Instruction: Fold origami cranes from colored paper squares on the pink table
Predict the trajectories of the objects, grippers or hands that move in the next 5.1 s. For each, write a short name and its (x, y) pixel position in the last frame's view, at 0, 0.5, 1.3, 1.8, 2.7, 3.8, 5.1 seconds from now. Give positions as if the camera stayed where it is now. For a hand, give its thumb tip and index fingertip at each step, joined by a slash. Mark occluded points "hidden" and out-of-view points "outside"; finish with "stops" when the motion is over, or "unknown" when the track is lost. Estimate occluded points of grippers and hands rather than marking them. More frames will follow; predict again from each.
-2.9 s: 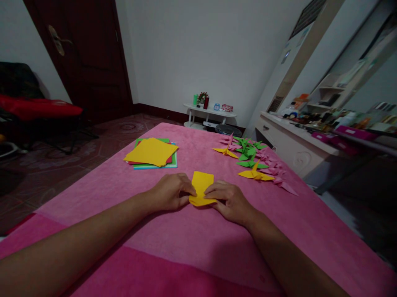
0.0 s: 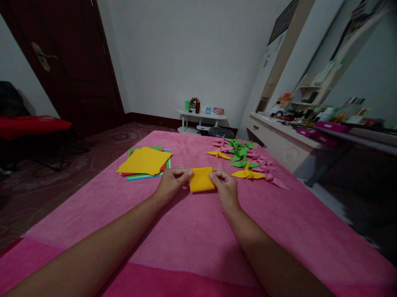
folded yellow paper: (202, 180) (202, 180) (203, 182) (203, 184) (202, 193) stops
left hand: (193, 173)/(193, 179) (193, 173)/(193, 176) (192, 173)/(191, 178) (192, 175)/(190, 179) (195, 187)/(197, 188) (198, 207)/(198, 190) (200, 203)/(199, 189)
right hand: (211, 174)/(211, 177) (212, 173)/(212, 179) (210, 173)/(213, 180) (210, 175)/(216, 174) (208, 186)/(206, 182) (203, 195)/(207, 181) (207, 188)/(211, 182)

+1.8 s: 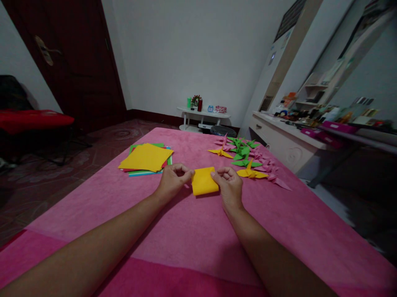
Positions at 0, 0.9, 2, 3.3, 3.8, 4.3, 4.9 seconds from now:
folded yellow paper: (205, 181) (204, 191) (201, 190) (204, 191) (212, 168) (201, 161) (218, 161)
left hand: (194, 172)/(192, 177) (196, 184)/(198, 186) (199, 205)/(200, 188) (202, 201)/(200, 186) (205, 171)/(201, 167) (208, 167)/(204, 176) (189, 158)/(190, 168)
right hand: (213, 173)/(218, 172) (210, 184)/(208, 180) (204, 193)/(208, 179) (209, 186)/(212, 180) (213, 164)/(216, 169) (204, 166)/(205, 174) (223, 162)/(225, 170)

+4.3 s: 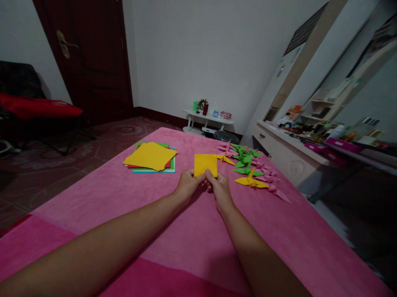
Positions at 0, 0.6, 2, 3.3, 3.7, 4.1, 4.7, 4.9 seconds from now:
folded yellow paper: (205, 165) (221, 166) (208, 171) (198, 182) (212, 167) (211, 167) (207, 175) (205, 175)
left hand: (211, 172)/(206, 180) (193, 161)/(193, 170) (197, 164)/(196, 184) (192, 159)/(182, 172) (202, 164)/(205, 179) (203, 166)/(207, 185) (208, 175)/(206, 173) (206, 173)/(203, 169)
right hand: (208, 170)/(207, 178) (227, 169)/(227, 176) (213, 172)/(214, 183) (213, 175)/(211, 189) (223, 170)/(220, 178) (223, 170)/(218, 177) (223, 171)/(213, 173) (215, 173)/(213, 170)

